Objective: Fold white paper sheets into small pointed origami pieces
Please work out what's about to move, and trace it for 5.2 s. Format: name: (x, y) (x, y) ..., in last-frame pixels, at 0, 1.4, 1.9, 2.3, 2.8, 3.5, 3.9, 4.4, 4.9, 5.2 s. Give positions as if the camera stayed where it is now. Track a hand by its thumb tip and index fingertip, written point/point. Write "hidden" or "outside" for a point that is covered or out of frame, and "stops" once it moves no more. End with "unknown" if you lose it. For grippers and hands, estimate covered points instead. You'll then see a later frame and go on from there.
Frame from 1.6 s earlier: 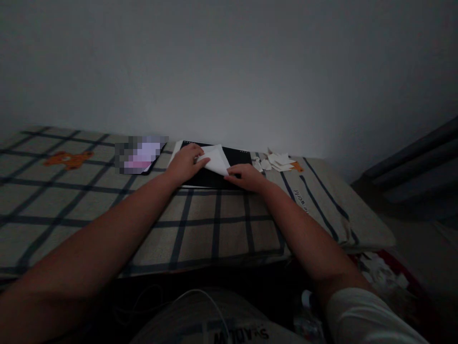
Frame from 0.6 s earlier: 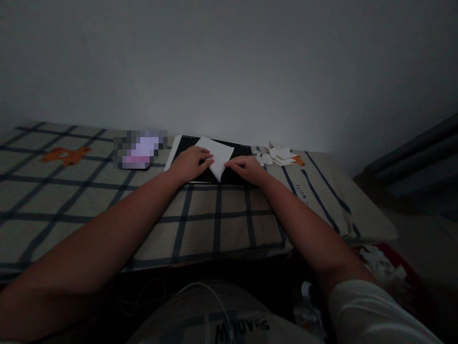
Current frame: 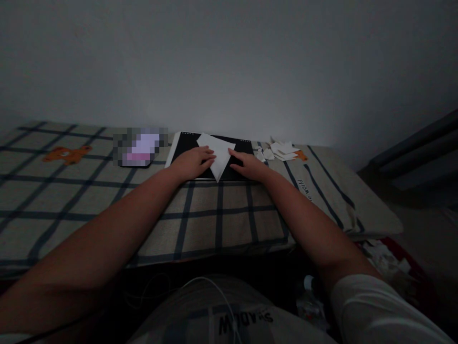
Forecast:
left hand: (213, 161)/(216, 159) (219, 167)/(220, 160) stops

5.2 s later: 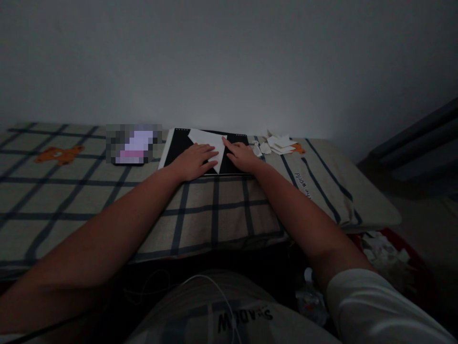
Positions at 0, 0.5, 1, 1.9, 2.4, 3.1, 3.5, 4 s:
right hand: (228, 155)/(222, 138) (229, 155)/(221, 137) (229, 155)/(223, 137) (231, 154)/(224, 133) (230, 157)/(224, 132) (230, 157)/(222, 139) (228, 156)/(219, 153) (227, 157)/(219, 153)

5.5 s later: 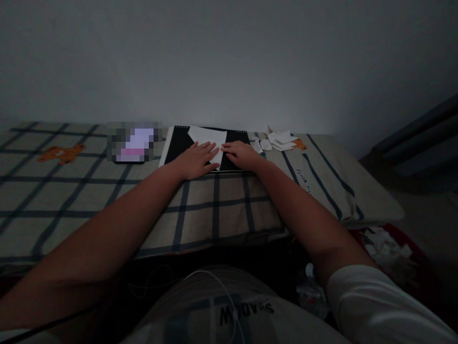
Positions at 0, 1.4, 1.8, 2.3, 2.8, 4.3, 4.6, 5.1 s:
left hand: (217, 165)/(218, 149) (218, 167)/(219, 149) (218, 167)/(218, 150) (218, 167)/(218, 150) (218, 167)/(220, 150) (219, 166)/(217, 147) (215, 161)/(208, 143) (208, 155)/(197, 138)
right hand: (227, 155)/(220, 150) (228, 155)/(219, 150) (230, 151)/(223, 134) (229, 148)/(220, 136) (225, 155)/(216, 150) (218, 163)/(215, 152) stops

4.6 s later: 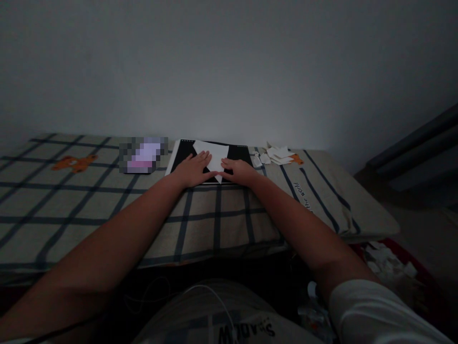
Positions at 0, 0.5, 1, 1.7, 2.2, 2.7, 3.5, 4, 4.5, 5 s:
left hand: (218, 172)/(212, 156) (212, 167)/(201, 151) (207, 161)/(201, 151) (206, 160)/(200, 153) (211, 168)/(210, 158) (221, 180)/(212, 157) (211, 167)/(210, 157) (217, 177)/(210, 157) (211, 171)/(210, 158) (213, 173)/(210, 157)

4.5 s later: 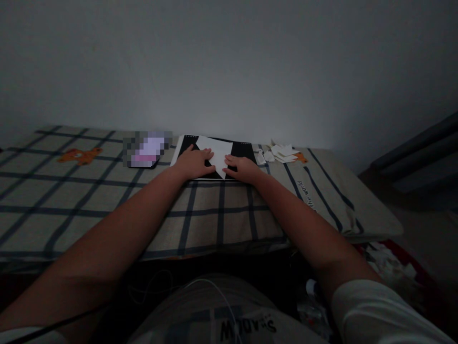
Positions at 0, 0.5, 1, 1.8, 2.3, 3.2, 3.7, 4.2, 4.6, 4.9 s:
left hand: (214, 167)/(213, 154) (216, 169)/(213, 154) (216, 172)/(213, 153) (210, 161)/(214, 155) (212, 163)/(211, 152) (206, 157)/(204, 149) (204, 153)/(204, 149) (203, 153)/(201, 147) (200, 150)/(200, 147) (199, 148)/(201, 145)

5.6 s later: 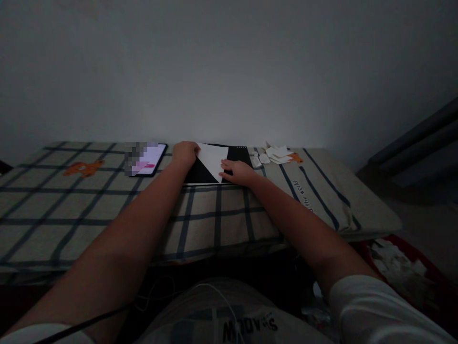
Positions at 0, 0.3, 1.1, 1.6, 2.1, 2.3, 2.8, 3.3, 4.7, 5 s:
left hand: (195, 152)/(198, 151) (194, 152)/(197, 152) (212, 167)/(203, 155) (218, 174)/(216, 164) (223, 185)/(217, 162) (223, 186)/(217, 162) (222, 180)/(217, 163) (221, 183)/(217, 163) stops

